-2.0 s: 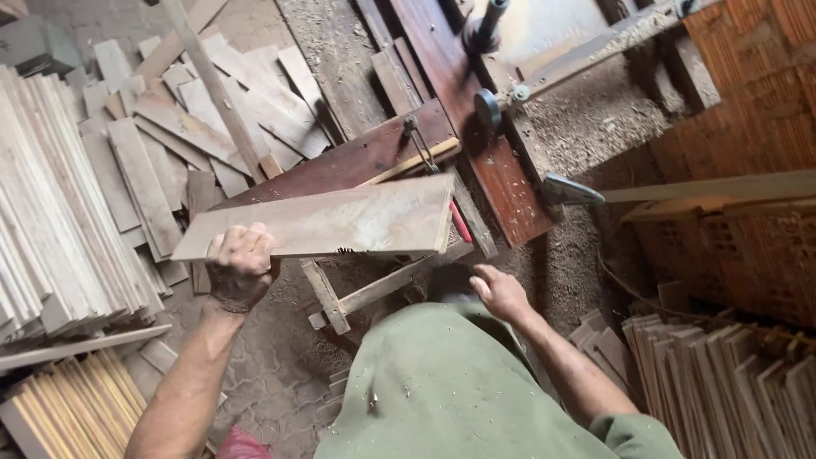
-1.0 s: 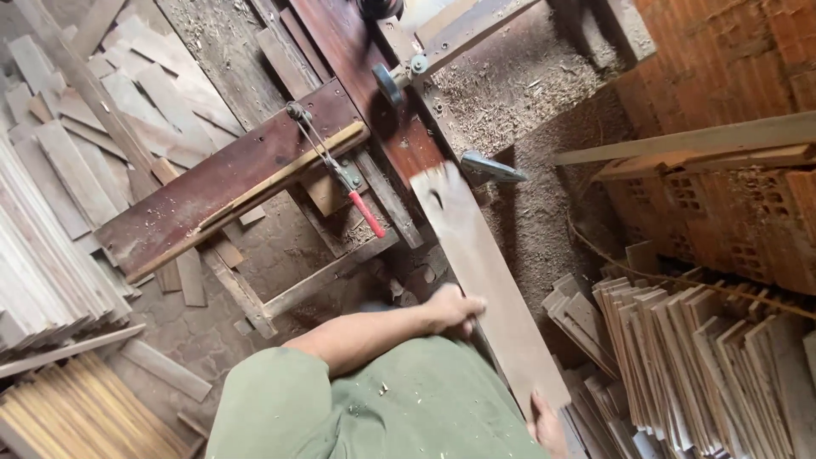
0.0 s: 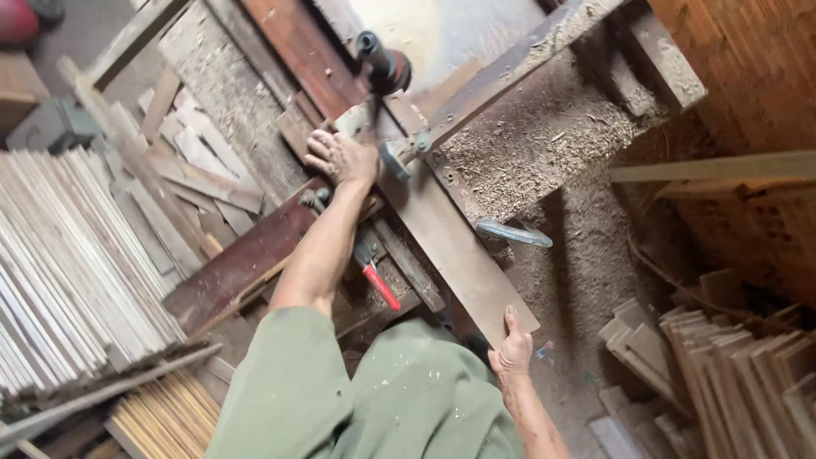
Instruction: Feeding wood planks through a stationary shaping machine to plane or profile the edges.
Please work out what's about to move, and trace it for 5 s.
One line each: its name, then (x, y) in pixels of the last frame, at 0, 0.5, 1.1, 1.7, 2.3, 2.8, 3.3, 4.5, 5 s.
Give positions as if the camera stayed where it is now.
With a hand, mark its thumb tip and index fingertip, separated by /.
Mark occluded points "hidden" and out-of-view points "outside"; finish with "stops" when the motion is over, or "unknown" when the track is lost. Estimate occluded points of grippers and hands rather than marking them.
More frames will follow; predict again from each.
pale wood plank with dark knot: (436, 223) (418, 201) (402, 173) (382, 172) (342, 96) (328, 92) (309, 74) outside outside
left hand: (365, 128)/(326, 132) (348, 102)/(307, 111) (324, 71)/(300, 91) (332, 95)/(308, 106) (287, 20)/(266, 31) (339, 90)/(314, 95) (311, 60)/(301, 69) outside outside
right hand: (511, 305)/(504, 299) (504, 284)/(503, 277) (493, 259)/(488, 263) (409, 279)/(416, 258) (359, 204)/(356, 185) (354, 212)/(354, 187) (314, 197)/(309, 152) (241, 61)/(235, 19) (223, 125)/(217, 108)

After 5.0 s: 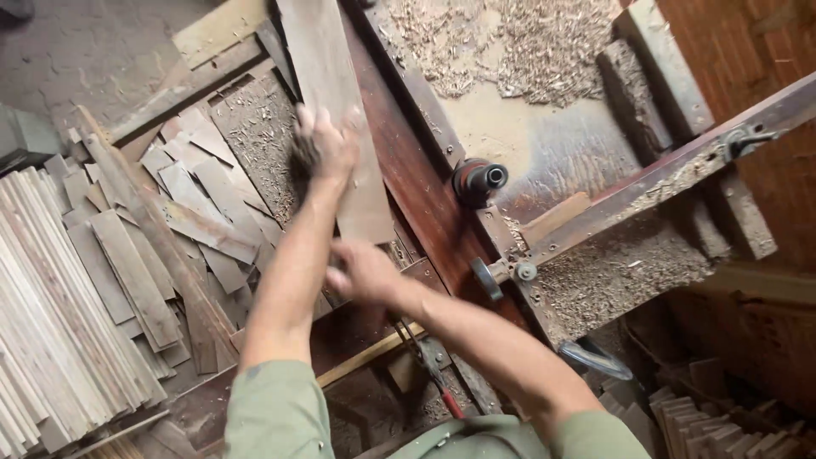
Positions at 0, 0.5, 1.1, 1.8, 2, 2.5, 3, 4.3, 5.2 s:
pale wood plank with dark knot: (334, 102) (312, 276) outside outside outside outside hidden hidden hidden
left hand: (358, 114)/(332, 115) (320, 280)/(316, 270) outside outside outside outside unknown
right hand: (330, 274)/(323, 251) (506, 456)/(500, 433) (442, 404)/(422, 373) outside (363, 435)/(358, 403) outside (471, 439)/(473, 429) outside outside

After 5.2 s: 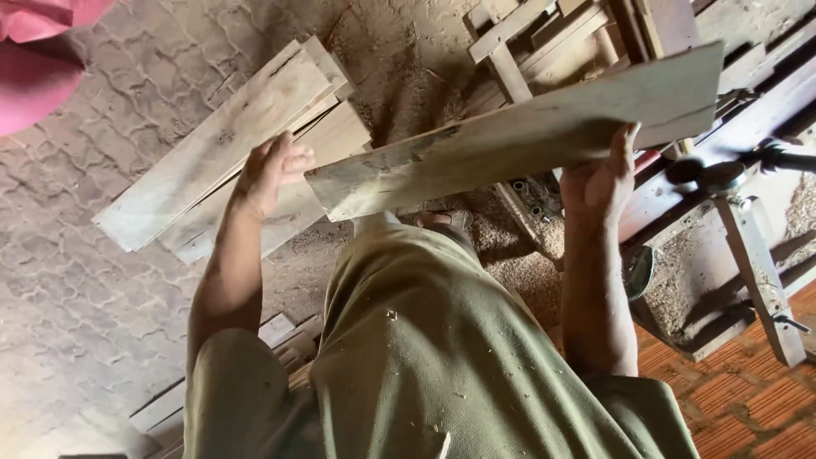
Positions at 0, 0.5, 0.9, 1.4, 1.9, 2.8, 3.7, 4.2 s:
cracked pale wood plank: (516, 138) (491, 148) (401, 89) outside hidden hidden hidden hidden
grey-streaked wood plank: (214, 147) (214, 147) (214, 147) (214, 147) (214, 147) (333, 131) (352, 22) (402, 61)
left hand: (289, 131)/(303, 135) (352, 227)/(351, 227) (337, 228)/(347, 214) (147, 43)/(142, 48) (273, 107)/(252, 85) (344, 168)/(352, 153) (342, 167)/(337, 181) (362, 197)/(352, 194)
right hand: (634, 127)/(613, 106) (544, 120)/(525, 113) (441, 115)/(437, 105) (527, 224)/(527, 216) (532, 204)/(530, 198) (486, 165)/(478, 152) (422, 32)/(423, 51) (423, 100)/(416, 100)

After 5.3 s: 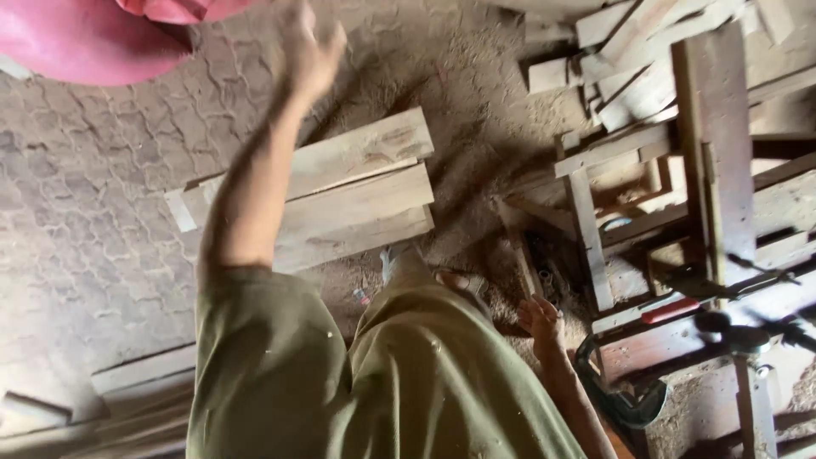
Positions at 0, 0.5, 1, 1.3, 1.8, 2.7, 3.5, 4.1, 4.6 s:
wood plank with brown oval grain mark: (312, 163) (296, 109) (397, 139) (424, 102) (462, 140) hidden hidden hidden hidden
smooth pinkish wood plank: hidden hidden (291, 120) (291, 120) (291, 120) (302, 86) (367, 152) (568, 254) (630, 273)
right hand: (530, 297)/(530, 290) (517, 299)/(518, 296) (475, 215)/(474, 206) (477, 237)/(452, 200) (487, 237)/(477, 244) (496, 279)/(495, 275) (470, 247)/(467, 238) (502, 287)/(492, 279) (589, 356)/(606, 348)

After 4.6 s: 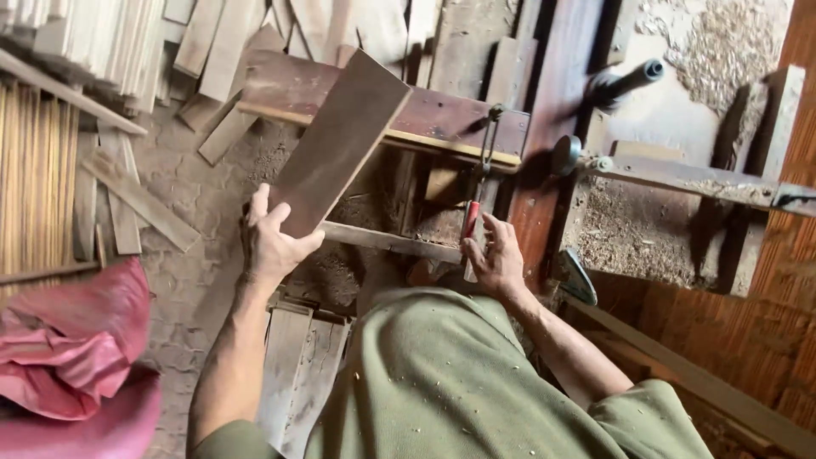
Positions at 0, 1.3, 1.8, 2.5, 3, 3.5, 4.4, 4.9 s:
smooth pinkish wood plank: (319, 172) (429, 58) (449, 51) (461, 43) (450, 65) (439, 57) (298, 143) (286, 122)
reddish sliding carriage with toggle clamp: (395, 115) (432, 73) (429, 79) (453, 72) (444, 91) (454, 73) (442, 3) (425, 36)
left hand: (318, 232)/(287, 208) (407, 108)/(404, 85) (456, 76)/(437, 71) (468, 54)/(451, 60) (462, 77)/(449, 82) (435, 36)/(420, 51) (269, 103)/(249, 122) (259, 91)/(242, 106)
right hand: (466, 238)/(478, 216) (494, 185)/(475, 196) (466, 187)/(456, 187) (463, 167)/(455, 165) (453, 200)/(440, 198) (463, 176)/(451, 182) (464, 133)/(455, 144) (451, 217)/(437, 217)

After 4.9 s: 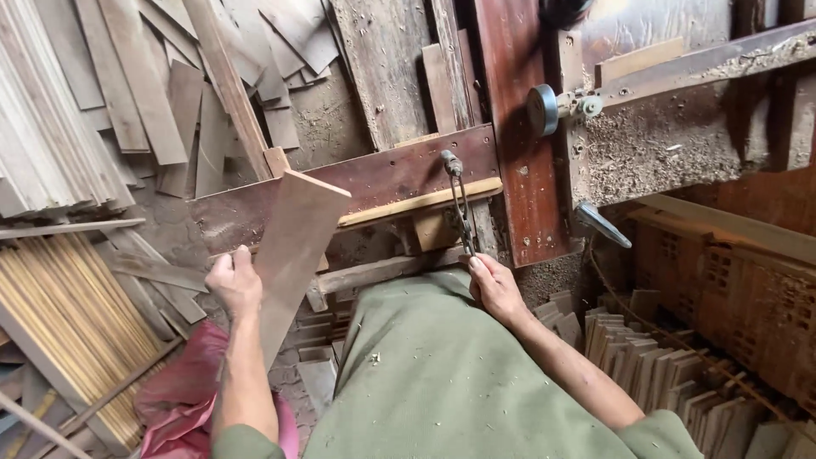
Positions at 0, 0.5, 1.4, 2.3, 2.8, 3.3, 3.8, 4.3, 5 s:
smooth pinkish wood plank: (283, 274) (313, 316) (306, 341) (313, 368) (308, 364) (294, 335) (328, 371) (347, 361) (318, 314)
reddish sliding carriage with toggle clamp: (351, 191) (325, 131) hidden (258, 178) (258, 178) (258, 178) (258, 178) (275, 116) (214, 171)
left hand: (244, 248)/(242, 268) (284, 285)/(279, 308) (282, 326)/(284, 320) (301, 364)/(306, 362) (295, 367)/(304, 364) (284, 338)/(288, 339) (314, 362)/(318, 363) (337, 358)/(339, 372) (310, 304)/(306, 320)
right hand: (473, 263)/(460, 263) (455, 186)/(450, 202) (439, 150)/(482, 106) (345, 131)/(384, 82) (382, 148)/(402, 104) (469, 289)/(492, 250) (473, 253)/(485, 228) (441, 88)/(444, 79) (454, 215)/(471, 182)

